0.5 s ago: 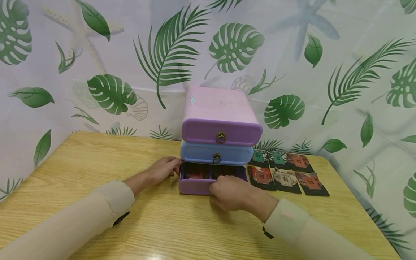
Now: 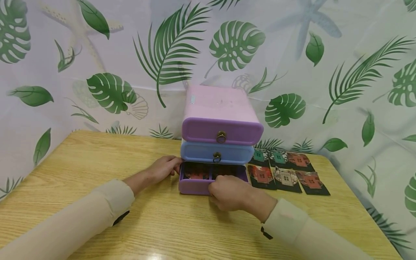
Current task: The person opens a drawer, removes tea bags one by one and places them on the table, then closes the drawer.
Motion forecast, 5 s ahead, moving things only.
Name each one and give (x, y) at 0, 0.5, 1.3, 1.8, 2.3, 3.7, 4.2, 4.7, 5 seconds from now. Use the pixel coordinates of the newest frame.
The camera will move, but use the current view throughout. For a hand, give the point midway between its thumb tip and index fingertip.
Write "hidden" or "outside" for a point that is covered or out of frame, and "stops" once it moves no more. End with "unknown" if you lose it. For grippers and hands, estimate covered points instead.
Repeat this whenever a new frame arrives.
purple plastic drawer: (210, 179) (211, 181) (211, 188) (211, 190) (212, 194) stops
red and black tea bag: (224, 173) (224, 173) (224, 173) (224, 173) (224, 173) (224, 199) (223, 200) (222, 199) (221, 197)
right hand: (221, 194) (221, 196) (221, 209) (221, 215) (222, 224) (226, 195) (226, 194) (225, 194) (231, 194)

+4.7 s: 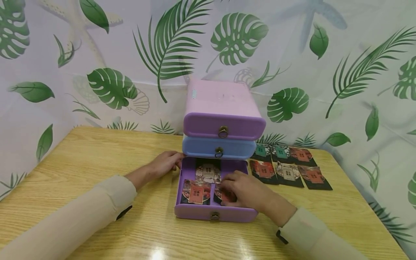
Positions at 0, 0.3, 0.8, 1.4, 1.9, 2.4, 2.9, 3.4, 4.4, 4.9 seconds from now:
red and black tea bag: (224, 195) (223, 193) (228, 187) (254, 173) (267, 193) (263, 202) (267, 200) (270, 199) stops
right hand: (227, 189) (233, 190) (237, 179) (267, 168) (277, 187) (271, 207) (270, 209) (262, 185) (220, 191) (206, 190)

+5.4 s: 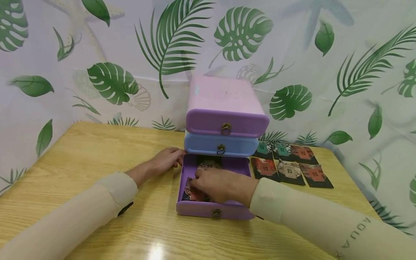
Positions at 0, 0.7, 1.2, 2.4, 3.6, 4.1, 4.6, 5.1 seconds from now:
red and black tea bag: (194, 192) (195, 190) (203, 181) (241, 175) (306, 193) (305, 203) (302, 203) (306, 207)
right hand: (209, 186) (208, 186) (216, 179) (258, 175) (311, 193) (307, 204) (292, 194) (287, 178)

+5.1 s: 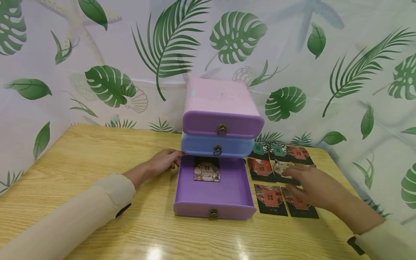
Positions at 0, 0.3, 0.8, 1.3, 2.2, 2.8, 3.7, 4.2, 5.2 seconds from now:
beige and black tea bag: (207, 170) (207, 170) (207, 170) (207, 170) (212, 178) (213, 185) (217, 187) stops
right hand: (283, 178) (263, 176) (234, 175) (222, 174) (223, 182) (225, 188) (221, 189) (219, 185) (225, 187)

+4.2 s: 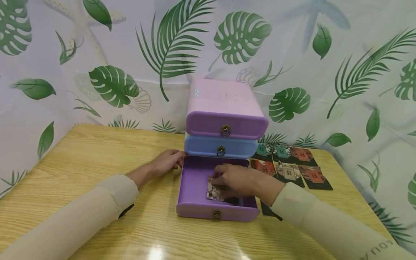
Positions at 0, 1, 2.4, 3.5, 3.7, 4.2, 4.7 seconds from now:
beige and black tea bag: (219, 190) (220, 191) (220, 179) (252, 165) (263, 165) (291, 163) (323, 180)
right hand: (222, 186) (228, 189) (223, 179) (251, 165) (262, 165) (291, 161) (316, 177)

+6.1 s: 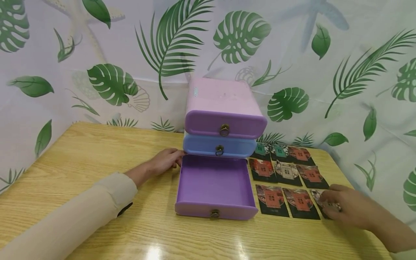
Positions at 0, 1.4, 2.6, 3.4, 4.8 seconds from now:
purple plastic drawer: (215, 188) (215, 188) (215, 188) (215, 185) (215, 178)
right hand: (316, 201) (222, 223) (222, 219) (225, 211) (224, 196)

